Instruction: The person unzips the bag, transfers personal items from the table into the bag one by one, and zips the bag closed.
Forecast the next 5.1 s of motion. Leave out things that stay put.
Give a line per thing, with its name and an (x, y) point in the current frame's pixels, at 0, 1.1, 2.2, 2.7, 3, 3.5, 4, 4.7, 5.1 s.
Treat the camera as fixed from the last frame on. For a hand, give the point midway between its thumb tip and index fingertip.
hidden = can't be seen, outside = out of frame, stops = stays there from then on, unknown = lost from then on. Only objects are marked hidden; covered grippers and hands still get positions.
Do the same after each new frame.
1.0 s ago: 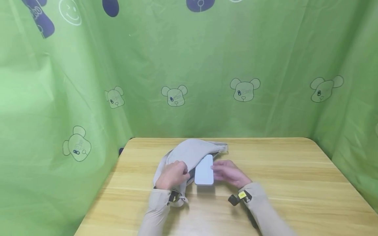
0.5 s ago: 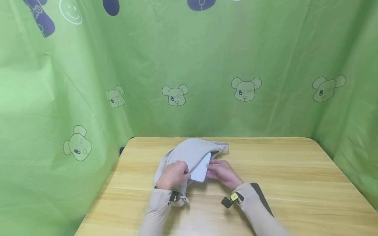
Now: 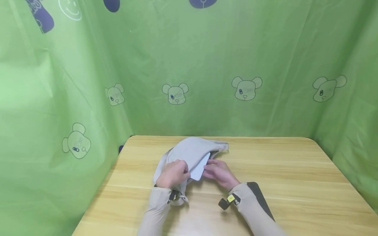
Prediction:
black smartphone: (259, 197) (259, 197) (259, 197) (259, 197) (259, 197) (259, 197) (259, 197) (259, 216) (256, 217)
right hand: (214, 163) (212, 161) (212, 163) (240, 157) (250, 161) (260, 169) (268, 180) (260, 190) (257, 194)

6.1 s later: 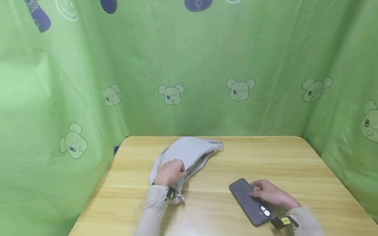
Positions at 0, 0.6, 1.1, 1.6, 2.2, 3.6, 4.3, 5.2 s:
black smartphone: (250, 202) (247, 201) (243, 195) (237, 182) (222, 169) (210, 172) (206, 167) (199, 166)
right hand: (258, 189) (258, 189) (255, 185) (250, 174) (237, 161) (221, 168) (216, 164) (213, 161)

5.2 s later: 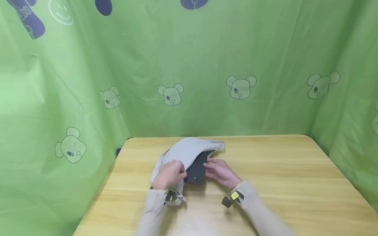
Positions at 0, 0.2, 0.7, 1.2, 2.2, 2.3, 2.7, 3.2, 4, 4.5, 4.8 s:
black smartphone: (197, 169) (197, 168) (197, 166) (197, 165) (196, 164) (196, 164) (195, 163) (195, 163) (196, 162) (198, 160) hidden
left hand: (191, 173) (191, 174) (191, 174) (191, 175) (191, 174) (191, 174) (190, 174) (191, 174) (196, 167) (199, 170) (200, 170)

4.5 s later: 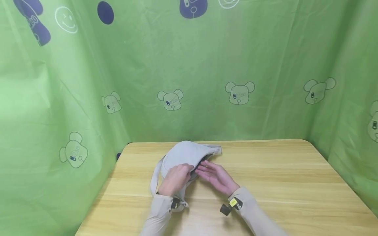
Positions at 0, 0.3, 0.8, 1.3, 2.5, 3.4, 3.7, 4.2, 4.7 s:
light gray zippered shoulder bag: (182, 159) (182, 159) (181, 159) (182, 160) (183, 168) (182, 168) (183, 167) (188, 165) (198, 161)
left hand: (199, 173) (200, 174) (201, 173) (202, 176) (176, 168) (174, 180) (174, 177) (177, 172) (183, 162)
right hand: (213, 162) (213, 161) (210, 160) (211, 162) (232, 152) (224, 151) (226, 155) (233, 161) (243, 170)

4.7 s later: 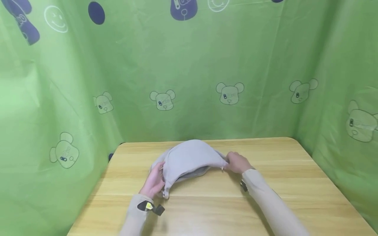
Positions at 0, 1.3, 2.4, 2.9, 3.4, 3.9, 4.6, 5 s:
left hand: (176, 161) (175, 147) (224, 167) (228, 173) (227, 172) (228, 173) stops
right hand: (233, 167) (240, 165) (238, 174) (240, 173) stops

